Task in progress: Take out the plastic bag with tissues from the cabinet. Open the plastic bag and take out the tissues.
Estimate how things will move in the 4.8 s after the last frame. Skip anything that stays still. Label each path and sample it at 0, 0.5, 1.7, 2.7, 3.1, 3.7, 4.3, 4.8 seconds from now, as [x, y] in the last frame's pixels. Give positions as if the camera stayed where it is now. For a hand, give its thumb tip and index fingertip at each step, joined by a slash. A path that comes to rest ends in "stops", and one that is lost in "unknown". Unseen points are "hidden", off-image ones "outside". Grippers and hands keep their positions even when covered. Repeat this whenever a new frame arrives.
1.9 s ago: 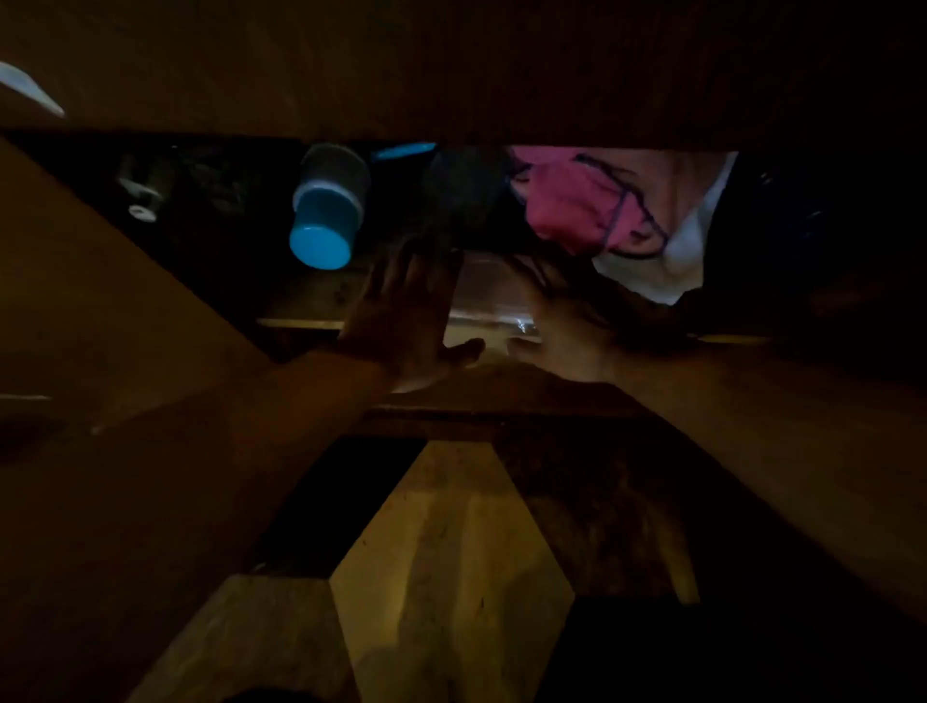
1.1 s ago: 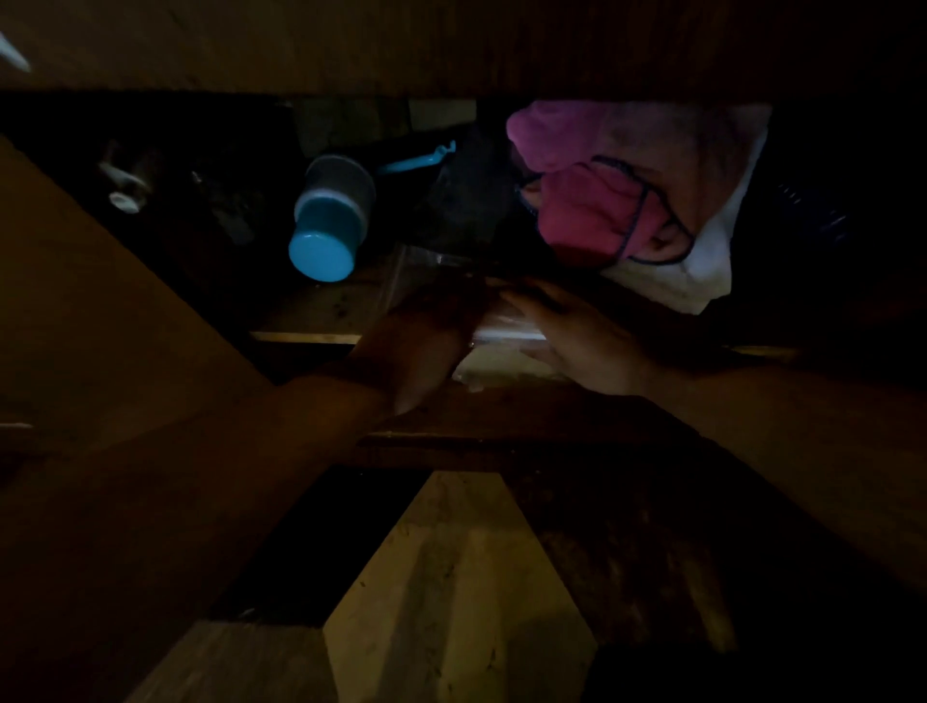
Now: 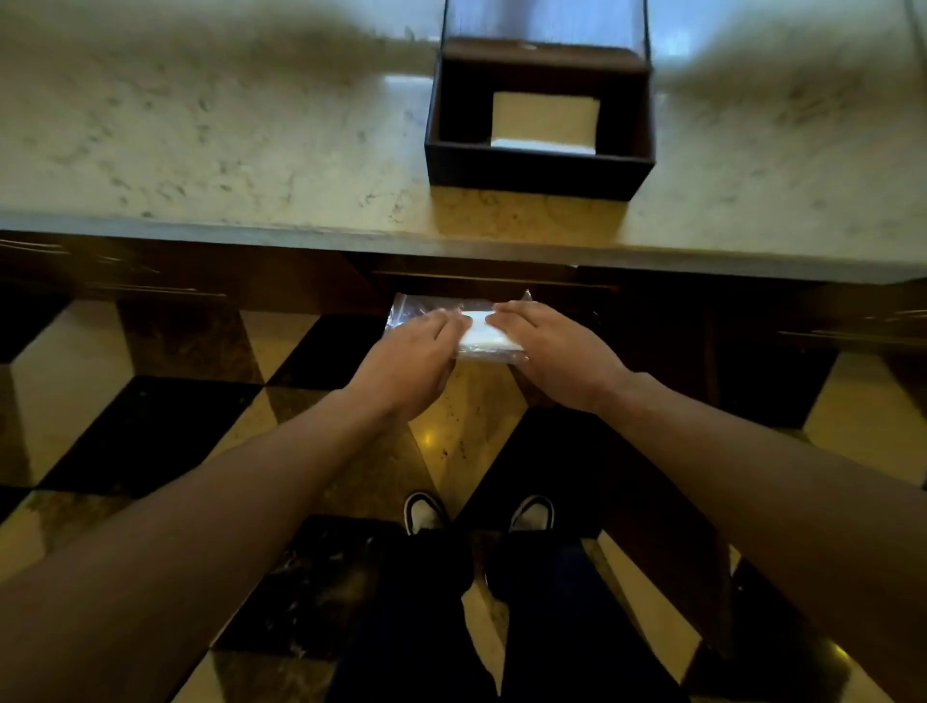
clear plastic zip bag: [468, 328] [517, 278] outside outside [379, 57] [368, 45] [384, 54] [390, 71]
stack of white tissues: [485, 332] [551, 289] [535, 12] [381, 24] [369, 91] [366, 60] [387, 75] [393, 85]
left hand: [456, 351]/[465, 312] [502, 332]/[519, 264] [421, 17]/[432, 12] outside [361, 79]/[380, 65] [323, 7]/[302, 26] outside/[372, 34] [356, 33]/[373, 58]
right hand: [509, 350]/[493, 306] [586, 321]/[565, 264] [571, 72]/[567, 15] outside outside [376, 27]/[377, 31] [366, 0]/[372, 28] [370, 16]/[376, 25]

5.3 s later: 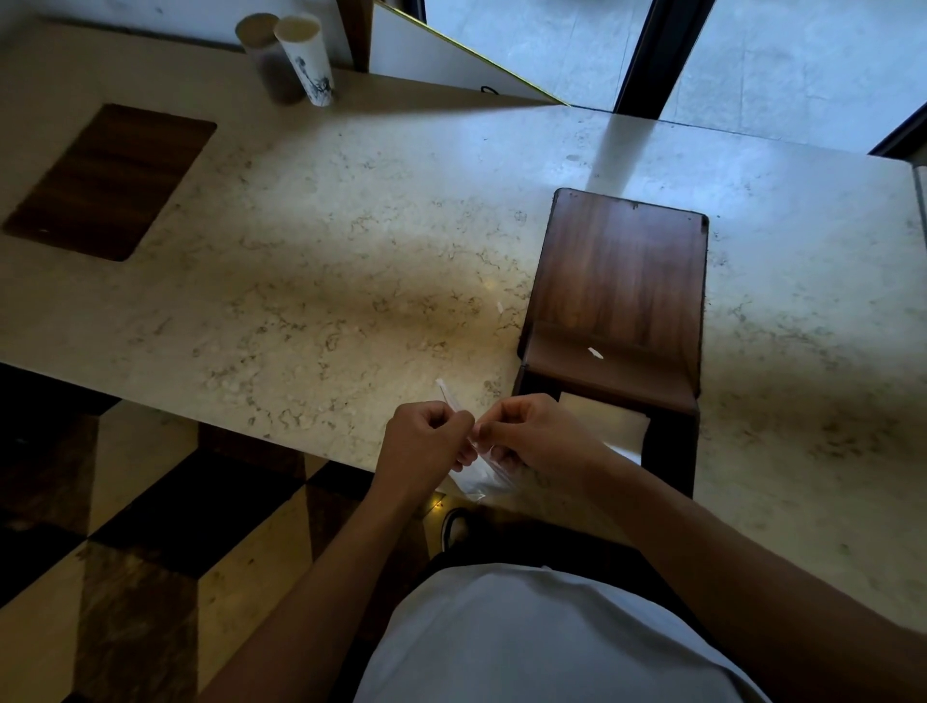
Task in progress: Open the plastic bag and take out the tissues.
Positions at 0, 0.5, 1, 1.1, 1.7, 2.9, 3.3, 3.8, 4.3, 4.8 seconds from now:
clear plastic zip bag: [478, 464] [475, 465] [477, 465] [477, 474] [474, 456] [476, 423] [487, 422] [488, 422] [486, 413] [508, 428]
stack of white tissues: [477, 474] [477, 478] [477, 473] [478, 481] [472, 465] [473, 430] [486, 424] [486, 430] [472, 412] [472, 429]
left hand: [461, 421]/[472, 443] [455, 420]/[465, 444] [462, 424]/[468, 448] [465, 438]/[467, 461] [463, 423]/[457, 451] [435, 420]/[404, 433] [459, 409]/[446, 437] [492, 407]/[487, 442] [444, 403]/[431, 414] [469, 430]/[472, 416]
right hand: [475, 430]/[475, 442] [468, 434]/[470, 439] [464, 425]/[475, 436] [467, 444]/[481, 450] [472, 422]/[480, 444] [519, 378]/[542, 391] [487, 378]/[484, 373] [480, 413]/[503, 414] [509, 409]/[520, 411] [548, 435]/[534, 410]

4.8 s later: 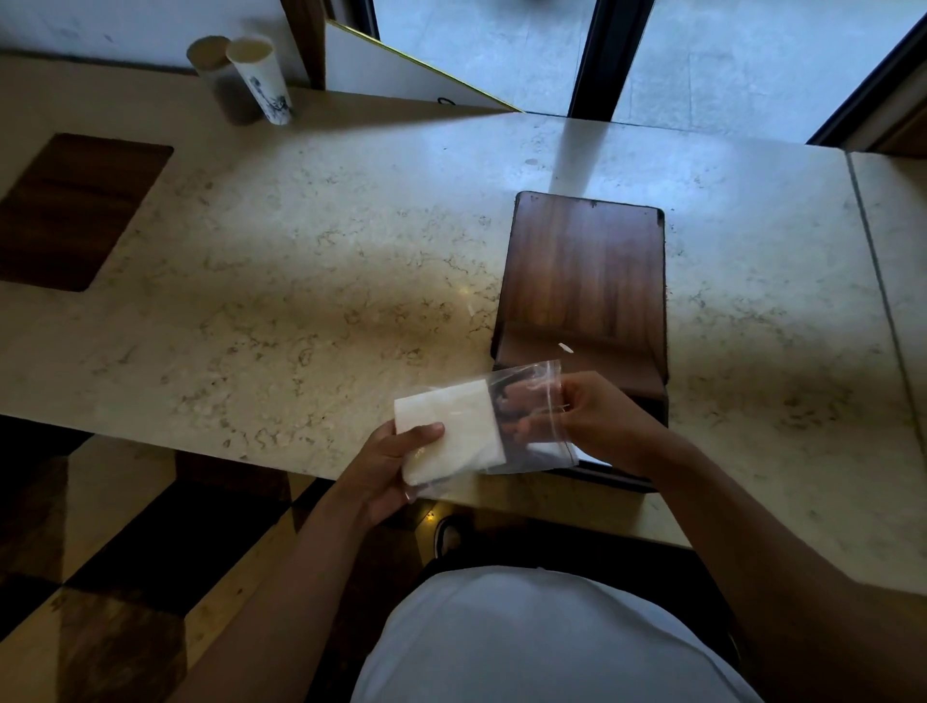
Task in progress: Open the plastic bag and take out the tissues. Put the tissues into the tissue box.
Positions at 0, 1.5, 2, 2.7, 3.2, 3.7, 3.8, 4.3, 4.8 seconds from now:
clear plastic zip bag: [485, 428] [440, 421] [393, 408] [413, 410] [429, 403] stops
stack of white tissues: [449, 431] [518, 407] [527, 393] [506, 399] [524, 404] [567, 413] [570, 412] [570, 427] [568, 433]
left hand: [445, 431]/[448, 418] [404, 420]/[411, 410] [378, 420]/[385, 418] [375, 443]/[375, 462] [501, 381]/[504, 386] [545, 399]/[546, 396] [550, 397]/[548, 395] [549, 411]/[547, 413] [544, 411]/[547, 416]
right hand: [521, 429]/[506, 405] [555, 409]/[552, 392] [560, 399]/[562, 386] [540, 406]/[540, 391] [562, 413]/[562, 397] [607, 423]/[606, 412] [610, 423]/[609, 412] [619, 427]/[612, 417] [618, 431]/[637, 445]

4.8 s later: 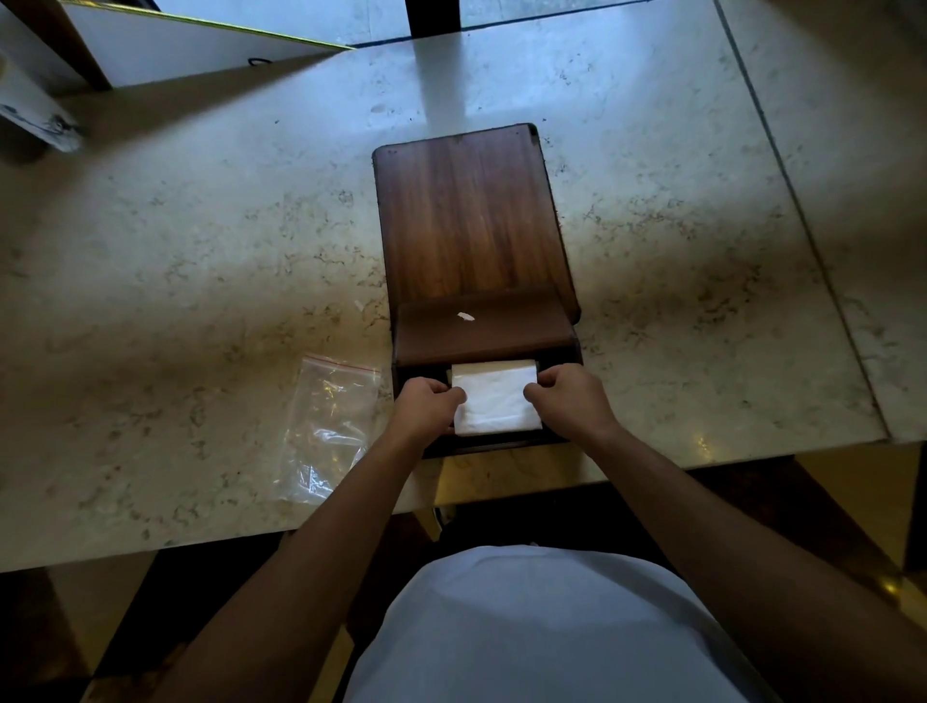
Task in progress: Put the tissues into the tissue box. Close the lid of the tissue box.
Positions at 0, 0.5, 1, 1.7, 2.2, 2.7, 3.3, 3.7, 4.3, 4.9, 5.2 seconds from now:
stack of white tissues: [497, 400] [496, 402] [497, 402] [497, 402] [497, 402] [497, 402] hidden hidden hidden [494, 359] [502, 381]
dark wooden tissue box with hinged lid: [491, 399] [491, 399] [491, 399] [492, 399] [490, 398] [493, 405] [492, 402] [491, 401] [494, 400] [492, 360] [502, 385]
left hand: [459, 393]/[461, 400] [464, 398]/[460, 410] [411, 345]/[423, 353] [396, 336]/[392, 322] [362, 308]/[374, 325] [380, 397]/[378, 396] [393, 428]/[391, 421] [398, 403]/[400, 412] [390, 331]/[405, 394] [390, 349]/[397, 351] [400, 387]/[412, 370]
right hand: [536, 392]/[553, 404] [529, 392]/[539, 404] [562, 321]/[559, 312] [572, 311]/[565, 306] [591, 292]/[581, 305] [600, 366]/[597, 369] [596, 394]/[583, 395] [592, 368]/[594, 399] [591, 318]/[576, 385] [587, 337]/[595, 323] [603, 386]/[584, 349]

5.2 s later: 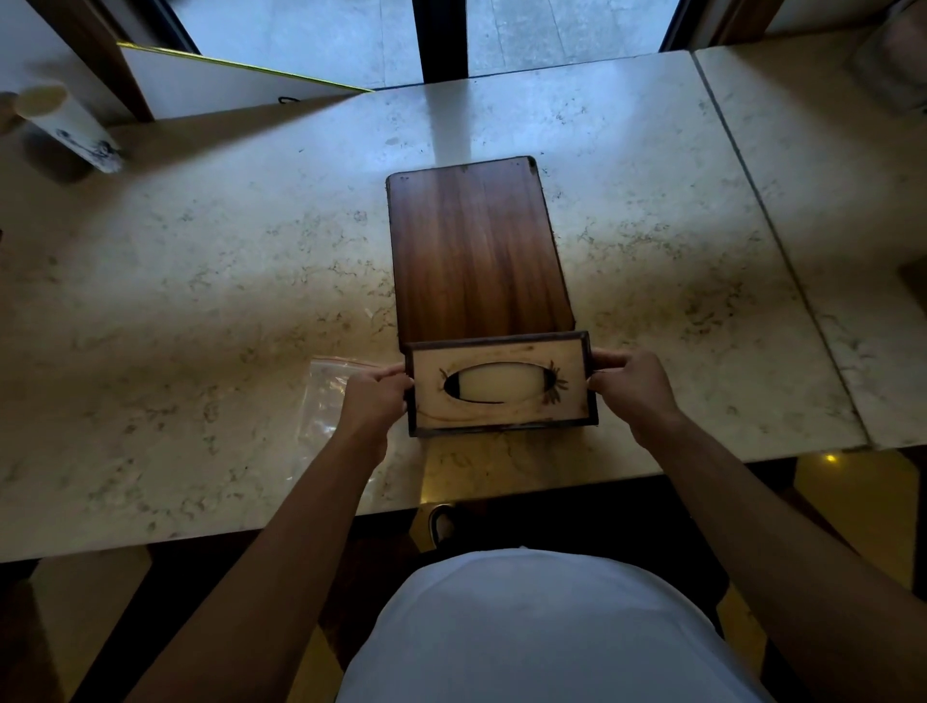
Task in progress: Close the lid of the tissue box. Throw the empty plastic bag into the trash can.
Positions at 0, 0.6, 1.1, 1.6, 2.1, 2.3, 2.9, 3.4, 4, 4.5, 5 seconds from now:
clear plastic zip bag: [327, 420] [327, 420] [327, 420] [327, 420] [327, 420] [309, 433] [302, 440] [311, 419] [400, 420] [628, 461] [900, 562]
left hand: [406, 383]/[417, 368] [409, 404]/[426, 382] [412, 388]/[407, 369] [342, 395]/[336, 378] [299, 430]/[283, 420] [299, 425]/[288, 417] [301, 438]/[295, 443] [310, 416]/[324, 417] [377, 401]/[391, 402] [542, 407]/[567, 412] [794, 517]/[793, 491]
right hand: [596, 386]/[578, 353] [583, 388]/[573, 356] [568, 368]/[568, 354] [421, 377]/[426, 341] [350, 431]/[373, 403] [348, 431]/[374, 404] [354, 418]/[351, 419] [381, 383]/[367, 367] [458, 406]/[445, 396] [652, 427]/[653, 424] [879, 561]/outside

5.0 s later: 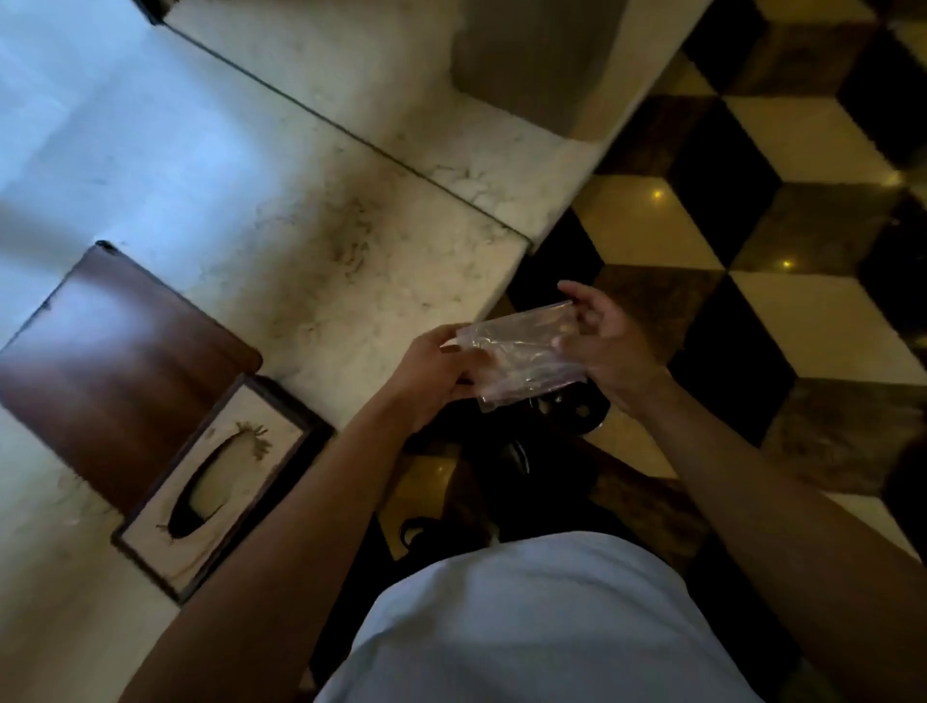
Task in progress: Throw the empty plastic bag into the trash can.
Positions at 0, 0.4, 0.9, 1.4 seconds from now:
clear plastic zip bag: [523, 355] [593, 355] [582, 379] [572, 398]
left hand: [487, 365]/[481, 341] [564, 348]/[565, 347] [560, 372]/[565, 365] [553, 383]/[551, 386]
right hand: [549, 345]/[555, 292] [623, 368]/[625, 358] [606, 403]/[605, 399] [587, 409]/[587, 412]

